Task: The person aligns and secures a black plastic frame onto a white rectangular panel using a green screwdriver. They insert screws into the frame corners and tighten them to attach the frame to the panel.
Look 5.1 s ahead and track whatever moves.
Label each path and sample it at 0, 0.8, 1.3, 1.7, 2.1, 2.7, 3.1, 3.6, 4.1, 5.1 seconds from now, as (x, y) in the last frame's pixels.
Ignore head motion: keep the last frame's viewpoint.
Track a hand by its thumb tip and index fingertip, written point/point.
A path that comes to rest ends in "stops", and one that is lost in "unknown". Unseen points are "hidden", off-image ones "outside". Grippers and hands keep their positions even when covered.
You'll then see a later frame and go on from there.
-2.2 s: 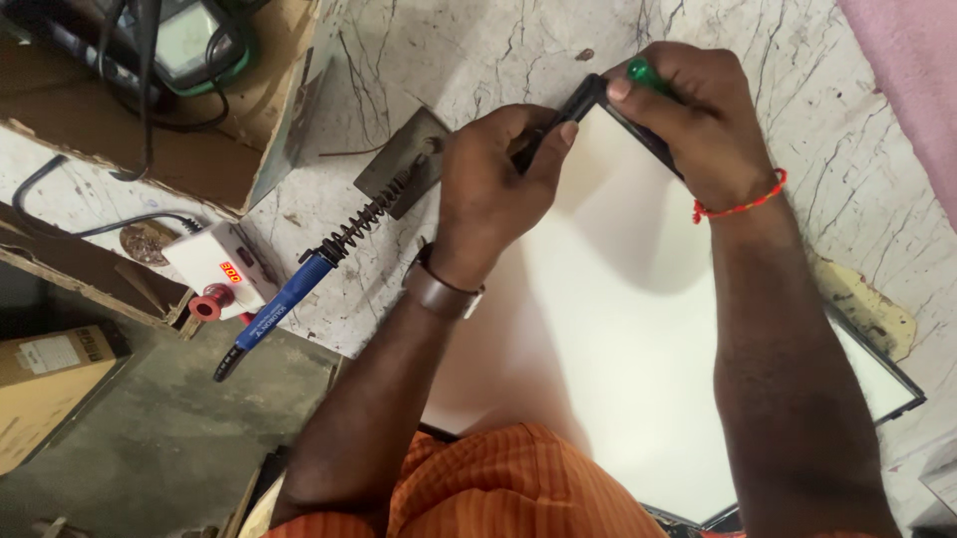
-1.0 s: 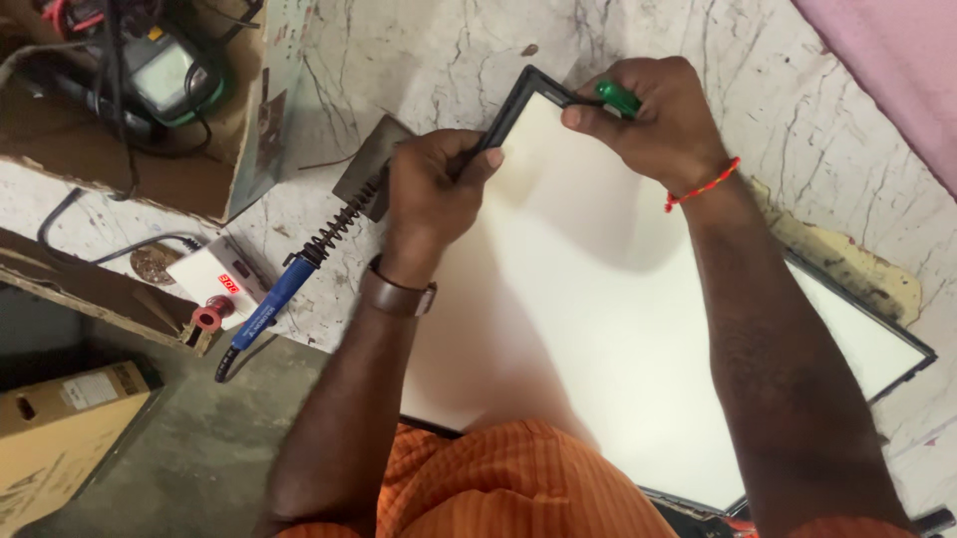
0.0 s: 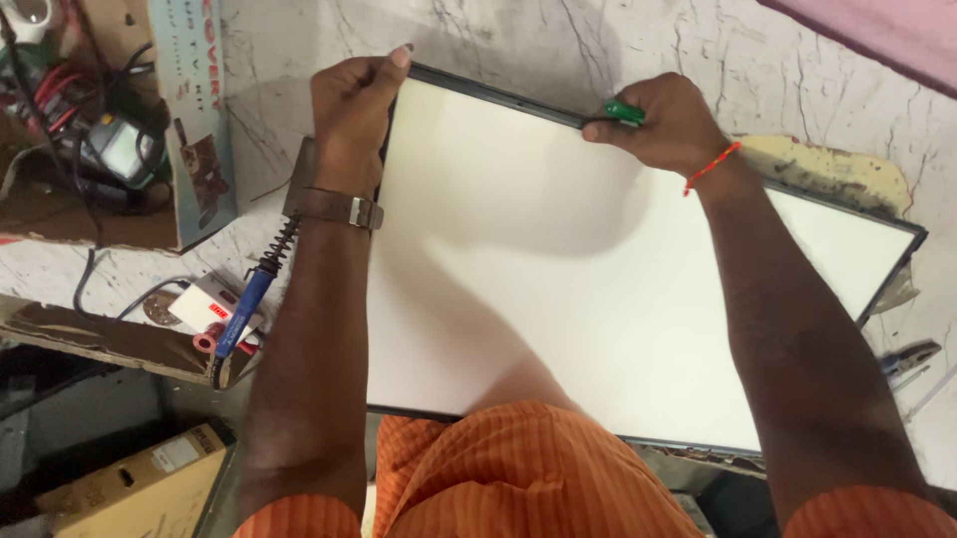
white panel with black frame: (583, 272) (619, 294) (640, 294) (637, 280) (616, 273) (620, 267) (611, 270) (610, 299) (600, 285) (604, 279)
green screwdriver handle: (624, 112) (732, 157) (859, 184) (924, 262) (919, 260) (849, 349) (827, 385) (793, 414) (761, 448) (734, 460)
left hand: (405, 55)/(408, 71) (401, 46)/(401, 65) (406, 52)/(410, 71) (386, 91)/(388, 103) (326, 121)/(315, 103) (336, 185)/(314, 193) (299, 240)/(290, 223) (349, 307)/(346, 300) (319, 343)/(313, 341) (296, 381)/(302, 372)
right hand: (588, 137)/(607, 129) (698, 173)/(721, 169) (826, 179)/(841, 177) (906, 244)/(892, 255) (896, 241)/(885, 261) (829, 332)/(815, 338) (812, 371)/(797, 378) (772, 398)/(767, 400) (750, 434)/(739, 437) (727, 443)/(722, 448)

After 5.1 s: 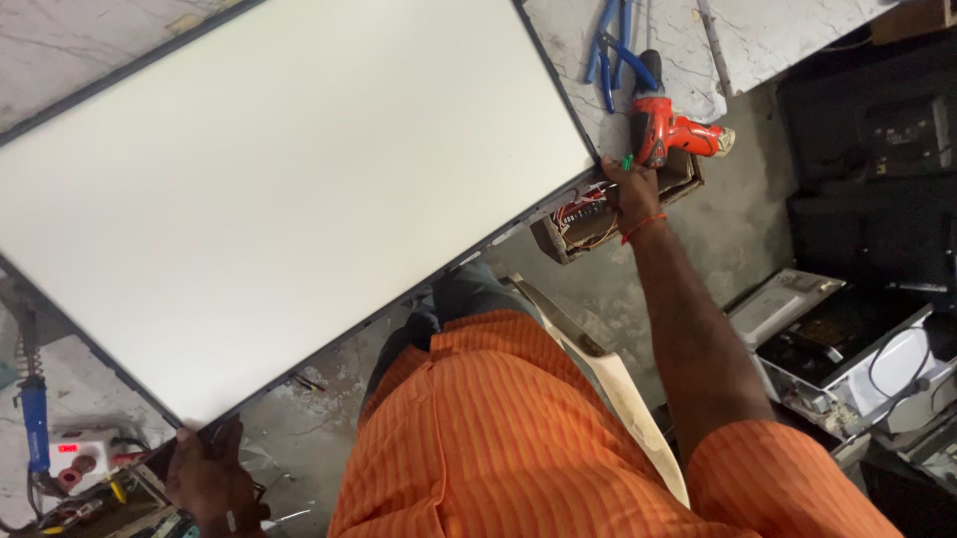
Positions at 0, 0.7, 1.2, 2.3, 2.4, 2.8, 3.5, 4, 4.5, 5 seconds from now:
white panel with black frame: (284, 176) (372, 100) (406, 77) (424, 59) (426, 57) (445, 41) (450, 42) (431, 58) (423, 62) (406, 68)
green screwdriver handle: (628, 163) (608, 166) (609, 160) (601, 168) (602, 169) (600, 168) (599, 170) (592, 174) (608, 173) (603, 179)
left hand: (180, 438)/(196, 428) (572, 167)/(572, 120) (577, 149)/(583, 123) (578, 134)/(582, 128) (575, 134)/(577, 132) (575, 120)/(582, 122) (571, 115)/(579, 121) (572, 141)/(568, 136) stops
right hand: (606, 157)/(608, 165) (581, 159)/(583, 148) (577, 153)/(574, 145) (579, 160)/(571, 152) (579, 158)/(573, 152) (578, 159)/(571, 148) (576, 160)/(570, 150) (568, 164)/(565, 158) (578, 170)/(570, 157) (572, 174)/(569, 166)

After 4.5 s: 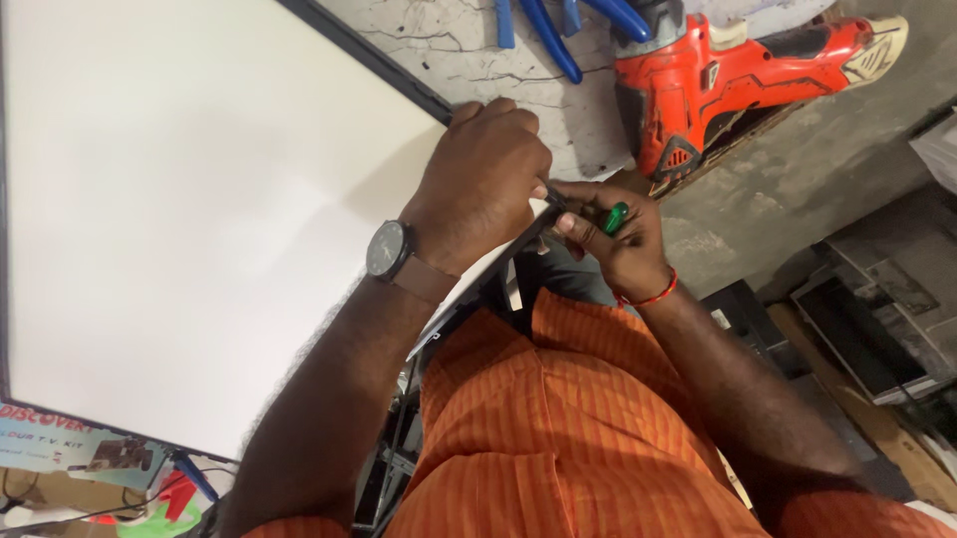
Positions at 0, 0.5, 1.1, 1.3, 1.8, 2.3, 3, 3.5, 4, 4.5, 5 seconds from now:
white panel with black frame: (217, 202) (211, 200) (221, 202) (225, 210) (211, 230) (200, 252) (133, 338) (100, 434) stops
green screwdriver handle: (615, 218) (611, 215) (612, 208) (613, 204) (598, 195) (603, 194) (641, 223) outside outside outside outside
left hand: (540, 191)/(530, 189) (538, 183)/(532, 187) (541, 242)/(546, 175) (536, 235)/(547, 181) (528, 235)/(543, 194) (529, 242)/(537, 213) (374, 397)/(312, 341) outside outside outside outside
right hand: (562, 218)/(551, 188) (558, 212)/(556, 192) (560, 205)/(560, 184) (561, 202)/(557, 188) (556, 192)/(556, 182) (559, 192)/(563, 182) (654, 204)/(618, 209) outside outside outside outside

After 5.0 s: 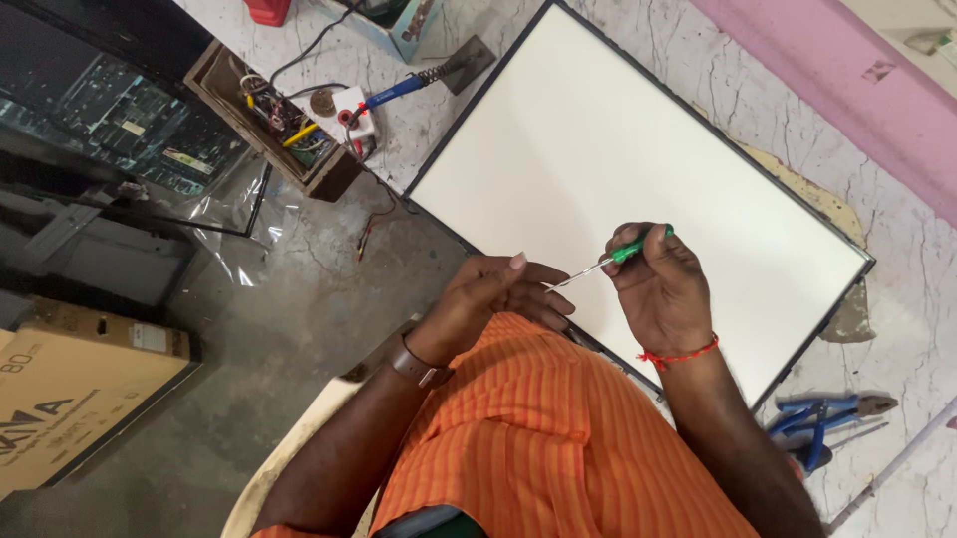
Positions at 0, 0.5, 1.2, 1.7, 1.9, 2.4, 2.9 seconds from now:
green screwdriver handle: (639, 245) (670, 250) (625, 293) (608, 307) (604, 307) (593, 297) (505, 185)
thin metal screwdriver shaft: (577, 275) (561, 299) (518, 272) (532, 285) (541, 292) (539, 283) (472, 154)
left hand: (523, 254)/(564, 280) (549, 310)/(549, 315) (521, 270)/(527, 273) (555, 293)/(553, 293) (569, 300)/(578, 292) (540, 277)/(553, 282) (468, 145)/(488, 155)
right hand: (666, 228)/(634, 241) (706, 234)/(684, 243) (632, 306)/(635, 287) (615, 320)/(614, 301) (624, 312)/(606, 302) (597, 301)/(594, 289) (514, 197)/(509, 187)

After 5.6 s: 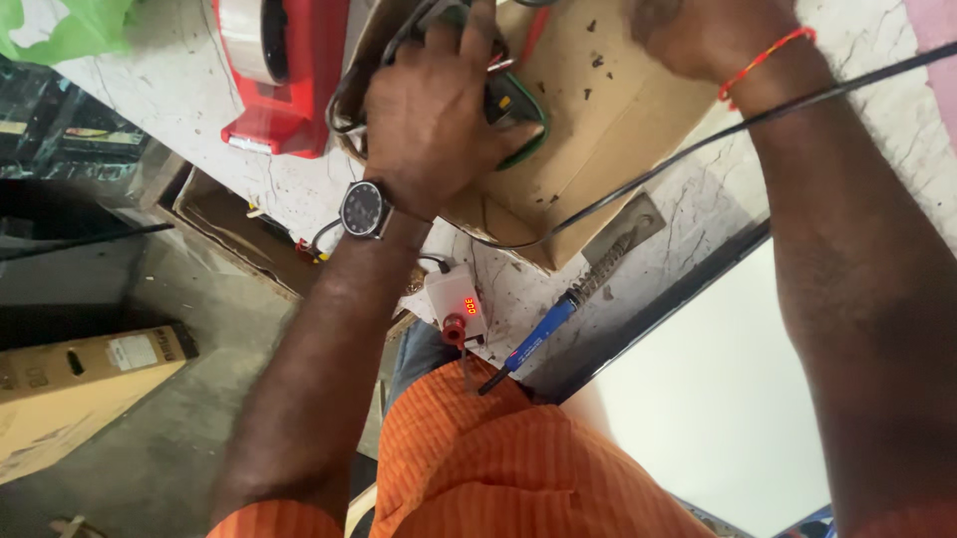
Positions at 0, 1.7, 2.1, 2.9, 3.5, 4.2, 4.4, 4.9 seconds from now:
green and black multimeter with leads: (486, 87) (494, 81) (493, 86) (493, 91) (487, 100) (501, 81) (509, 68) (434, 10)
left hand: (529, 129)/outside (535, 156)/outside (534, 159)/outside (532, 157)/(479, 13) (509, 163)/(475, 16) (518, 154)/(517, 16) (530, 121)/(501, 9) outside

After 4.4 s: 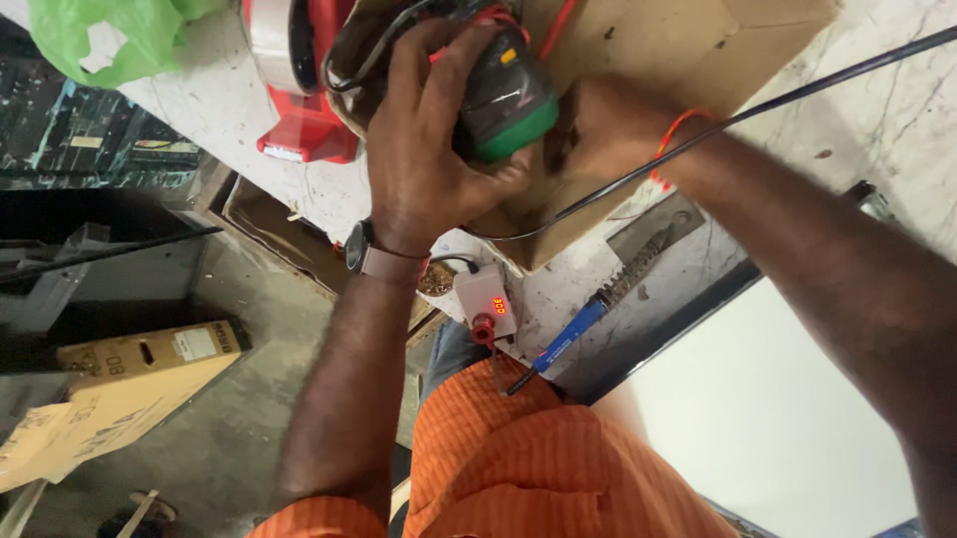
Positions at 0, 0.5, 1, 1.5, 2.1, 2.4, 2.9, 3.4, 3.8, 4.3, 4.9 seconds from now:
green and black multimeter with leads: (496, 87) (421, 35) (427, 20) (437, 7) (435, 13) (435, 7) (439, 22) (434, 25) (436, 22) (434, 29) (474, 71)
left hand: (516, 139)/(480, 37) (420, 22)/outside outside (427, 1)/outside (428, 8)/outside (428, 2)/outside (429, 1)/outside (425, 6)/outside (426, 11)/outside (435, 22)/outside (508, 110)/(454, 50)
right hand: (565, 177)/(564, 162) (526, 205)/(507, 202) (525, 198)/(528, 195) (526, 202)/(524, 196) (502, 197)/(509, 181) (502, 193)/(511, 175) (649, 53)/(643, 58) (714, 34)/(719, 30) (699, 37)/(706, 37) (660, 70)/(683, 47) outside

